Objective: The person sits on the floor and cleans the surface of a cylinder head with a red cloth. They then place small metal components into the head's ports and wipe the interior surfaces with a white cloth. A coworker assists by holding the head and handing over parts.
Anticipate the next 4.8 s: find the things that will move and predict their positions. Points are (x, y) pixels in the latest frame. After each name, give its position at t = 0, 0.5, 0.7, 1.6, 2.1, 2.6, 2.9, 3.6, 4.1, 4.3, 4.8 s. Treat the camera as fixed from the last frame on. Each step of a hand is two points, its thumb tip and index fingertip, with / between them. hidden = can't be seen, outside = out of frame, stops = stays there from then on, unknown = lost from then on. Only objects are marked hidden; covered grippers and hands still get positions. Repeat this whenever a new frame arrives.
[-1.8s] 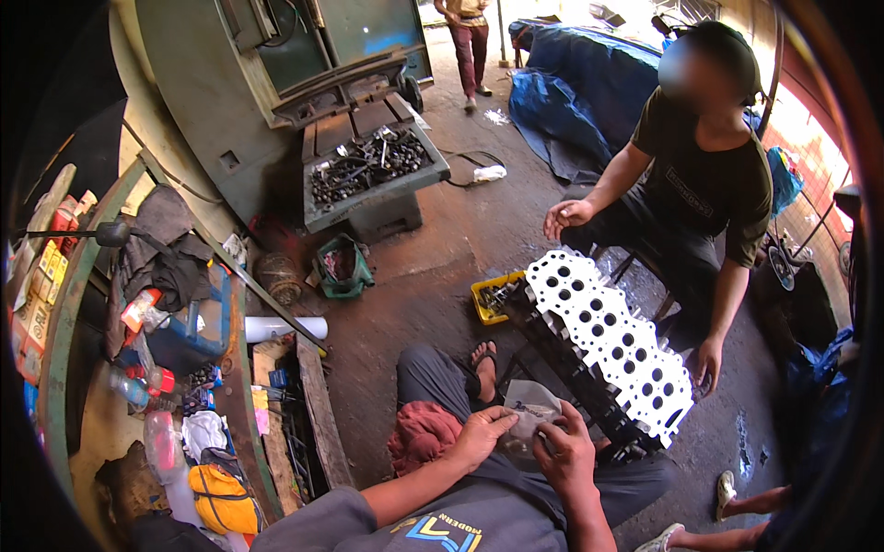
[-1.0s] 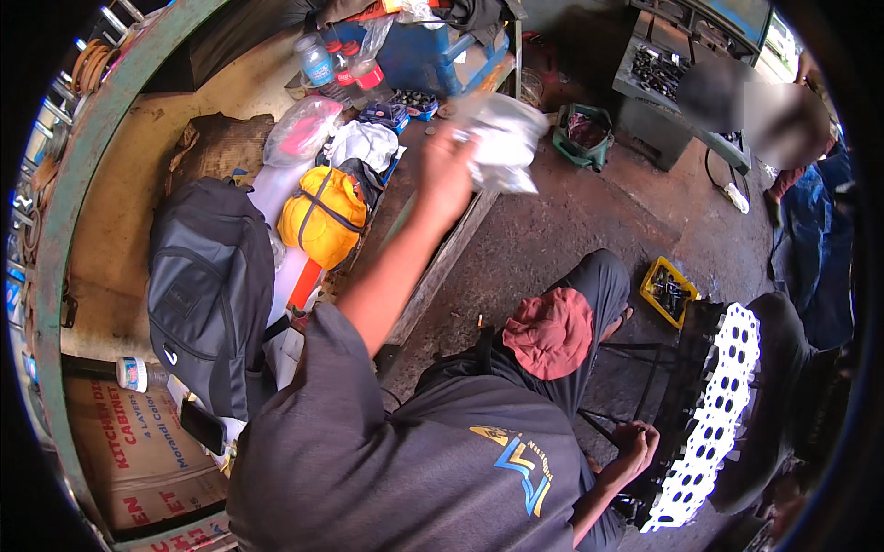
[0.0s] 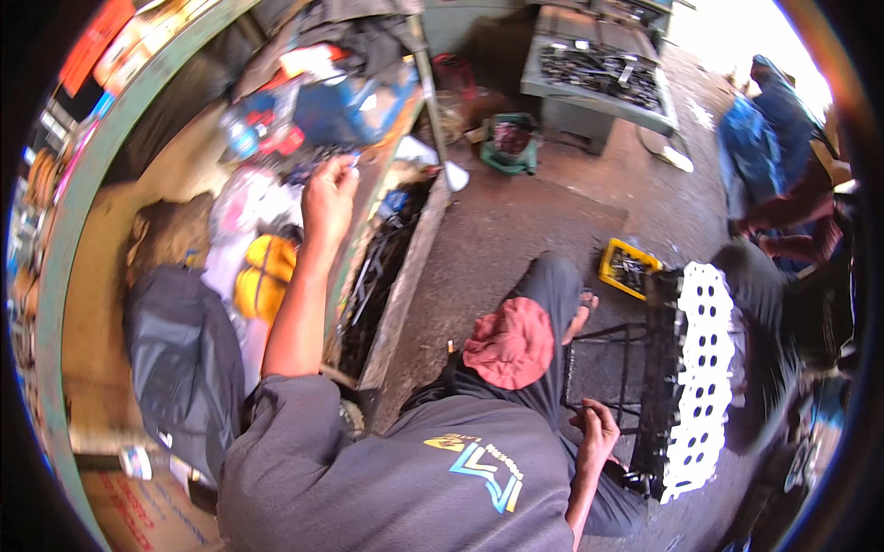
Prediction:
small shiny valve stem seal: hidden hidden hidden hidden (573, 410) (571, 408) (572, 410) (570, 403) (604, 383) (641, 342) (652, 355)
small dark valve stem seal: hidden hidden hidden hidden hidden hidden hidden hidden hidden (638, 280) (648, 353)
left hand: (355, 172)/(353, 162) (537, 87)/(533, 81) (547, 83)/(543, 73) (548, 84)/(546, 80) (551, 81)/(547, 78) (546, 86)/(545, 77) (547, 84)/(548, 76) (543, 76)/(542, 72) (594, 152)/(593, 151) (632, 273)/(638, 274) (641, 348)/(652, 343)
right hand: (589, 410)/(585, 402) (594, 436)/(591, 427) (595, 429)/(596, 420) (578, 407)/(578, 401) (572, 409)/(572, 404) (571, 409)/(571, 404) (572, 411)/(571, 406) (570, 403)/(569, 399) (603, 383)/(606, 378) (634, 354)/(645, 345) (642, 365)/(656, 359)

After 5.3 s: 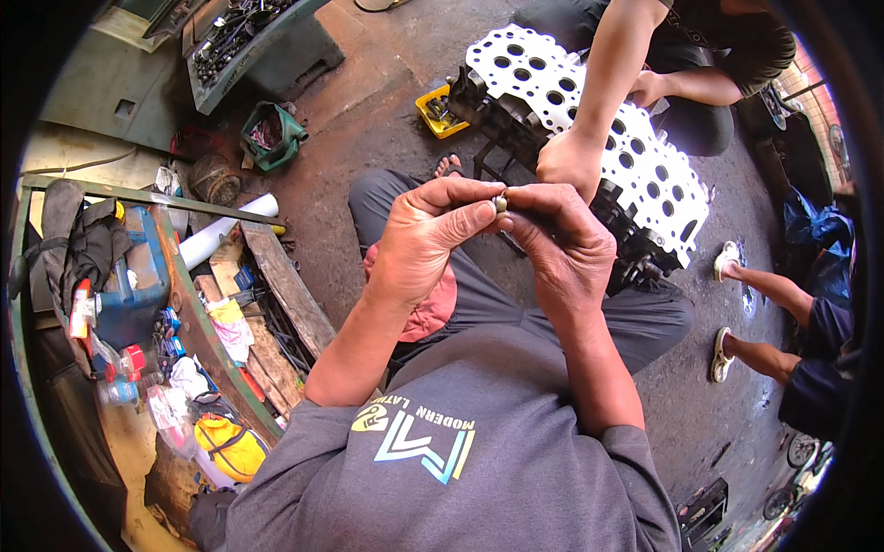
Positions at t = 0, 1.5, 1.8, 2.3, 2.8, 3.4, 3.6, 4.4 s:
small shiny valve stem seal: (500, 203) (465, 190) (437, 186) (447, 191) (434, 202) (224, 116) (205, 99) (190, 104)
small dark valve stem seal: (496, 197) hidden (433, 191) (465, 193) (456, 197) hidden hidden hidden
left hand: (484, 209)/(496, 186) (466, 202)/(469, 182) (436, 209)/(436, 179) (445, 202)/(447, 179) (437, 214)/(441, 194) (231, 121)/(226, 117) (207, 100)/(207, 101) (192, 103)/(191, 107)
right hand: (501, 220)/(510, 198) (474, 198)/(478, 198) (450, 194)/(446, 194) (471, 196)/(461, 194) (463, 193)/(458, 196) (446, 211)/(443, 211) (458, 225)/(455, 225) (466, 230)/(465, 228)

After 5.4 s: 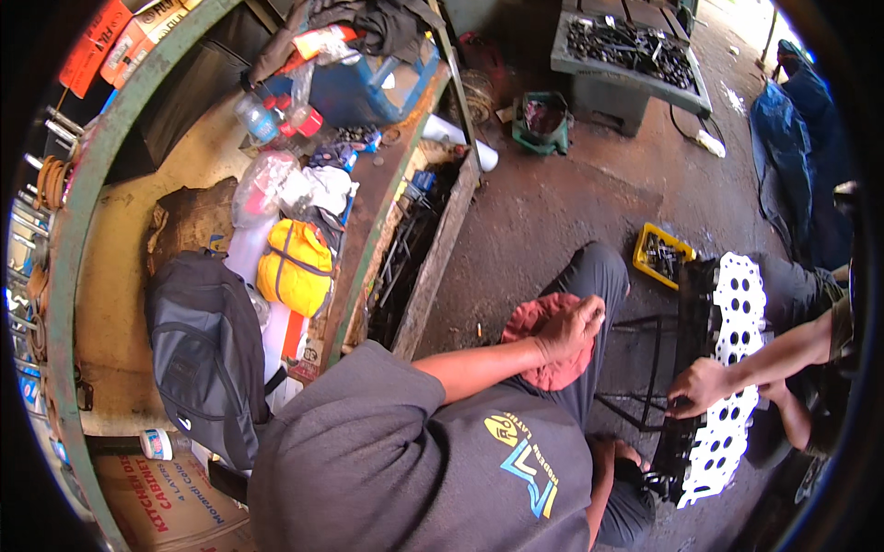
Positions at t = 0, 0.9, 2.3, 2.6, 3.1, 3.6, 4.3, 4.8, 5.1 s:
left hand: (602, 317)/(600, 311) (583, 262)/(584, 270) (597, 273)/(596, 273) (599, 273)/(596, 275) (603, 273)/(598, 277) (600, 271)/(595, 274) (587, 249)/(586, 250) (592, 266)/(590, 268) (596, 269)/(594, 271)
right hand: (585, 439)/(587, 436) (626, 529)/(632, 530) (639, 484)/(631, 482) (666, 497)/(655, 492) (686, 505)/(685, 499) (659, 510)/(659, 507) (641, 517)/(642, 527) (641, 524)/(643, 532) unknown

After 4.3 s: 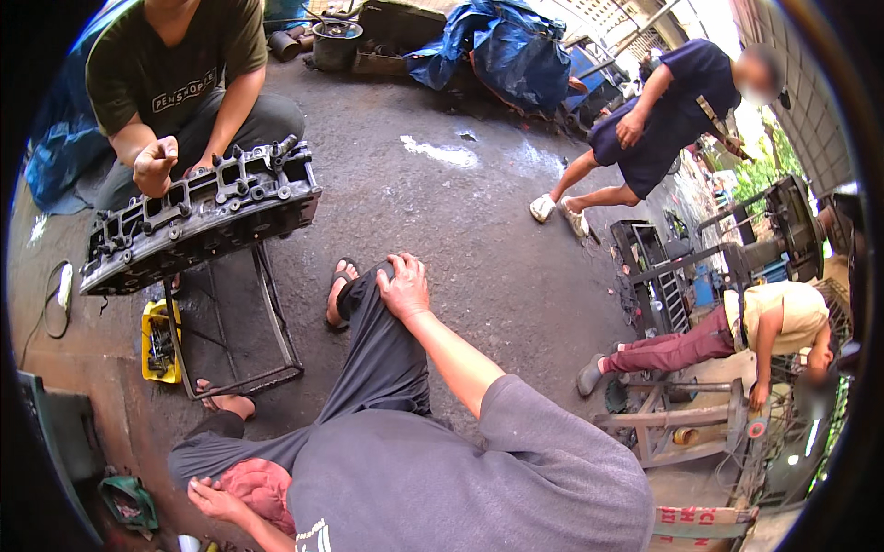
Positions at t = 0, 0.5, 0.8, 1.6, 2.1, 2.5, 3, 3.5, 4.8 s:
metal engine cylinder head: (204, 221) (204, 221) (204, 221) (204, 221) (204, 221) (204, 221) (220, 271) (213, 294) (221, 292)
left hand: (191, 481)/(192, 475) (199, 480)/(201, 476) (199, 478)/(201, 474) (199, 477)/(202, 472) (200, 474)/(205, 472) (180, 466)/(186, 459) (108, 367)/(118, 358) (97, 377)/(102, 362) (76, 341)/(83, 335)

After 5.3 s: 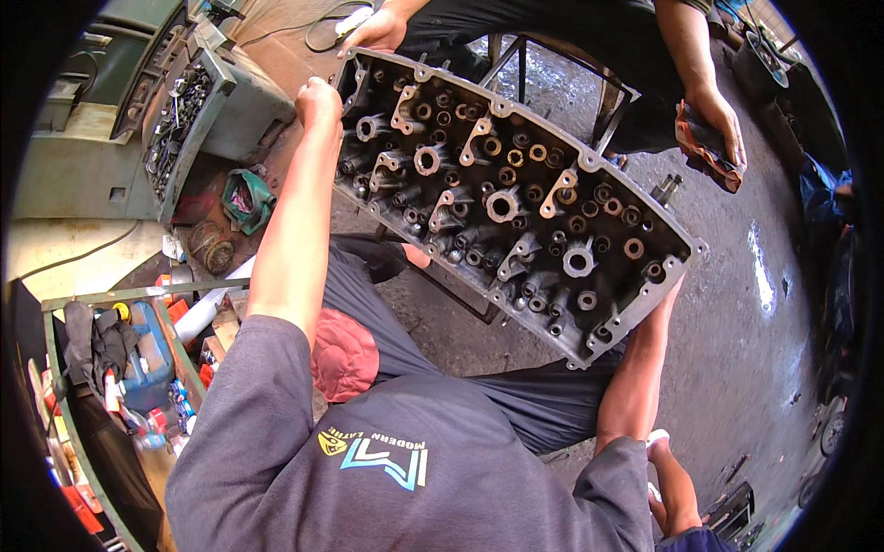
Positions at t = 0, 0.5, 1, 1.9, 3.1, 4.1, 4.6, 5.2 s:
small shiny valve stem seal: hidden hidden hidden hidden hidden (362, 330) (424, 365) (637, 258)
metal engine cylinder head: (508, 200) (512, 198) (516, 198) (507, 172) stops
left hand: (310, 81)/(323, 89) (330, 78)/(332, 85) (347, 63)/(344, 79) (284, 187)/(289, 190) (325, 322)/(322, 322) (365, 332)/(358, 318) (421, 369)/(428, 355) (331, 285)/(333, 276)
right hand: (683, 240)/(656, 226) (677, 233)/(647, 219) (670, 219)/(638, 207) (715, 309)/(709, 309) (660, 304)/(661, 304) (434, 369)/(437, 361) (423, 366)/(429, 360) (630, 270)/(640, 255)

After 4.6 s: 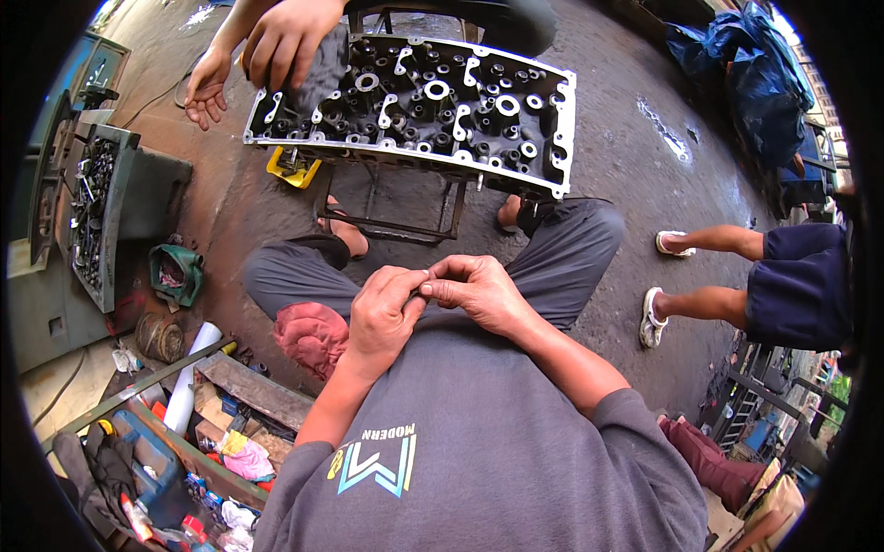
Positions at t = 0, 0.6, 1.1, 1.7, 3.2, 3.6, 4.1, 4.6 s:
small shiny valve stem seal: (421, 288) (551, 121) (505, 91) hidden hidden hidden hidden hidden
left hand: (419, 296)/(421, 273) (295, 281)/(293, 272) (294, 278)/(293, 273) (307, 274)/(304, 274) stops
right hand: (422, 286)/(422, 285) (550, 130)/(552, 120) (522, 106)/(511, 105) (530, 109)/(529, 112) (533, 108)/(533, 110) (532, 110)/(531, 110) (535, 108)/(531, 109) (534, 102)/(533, 105)

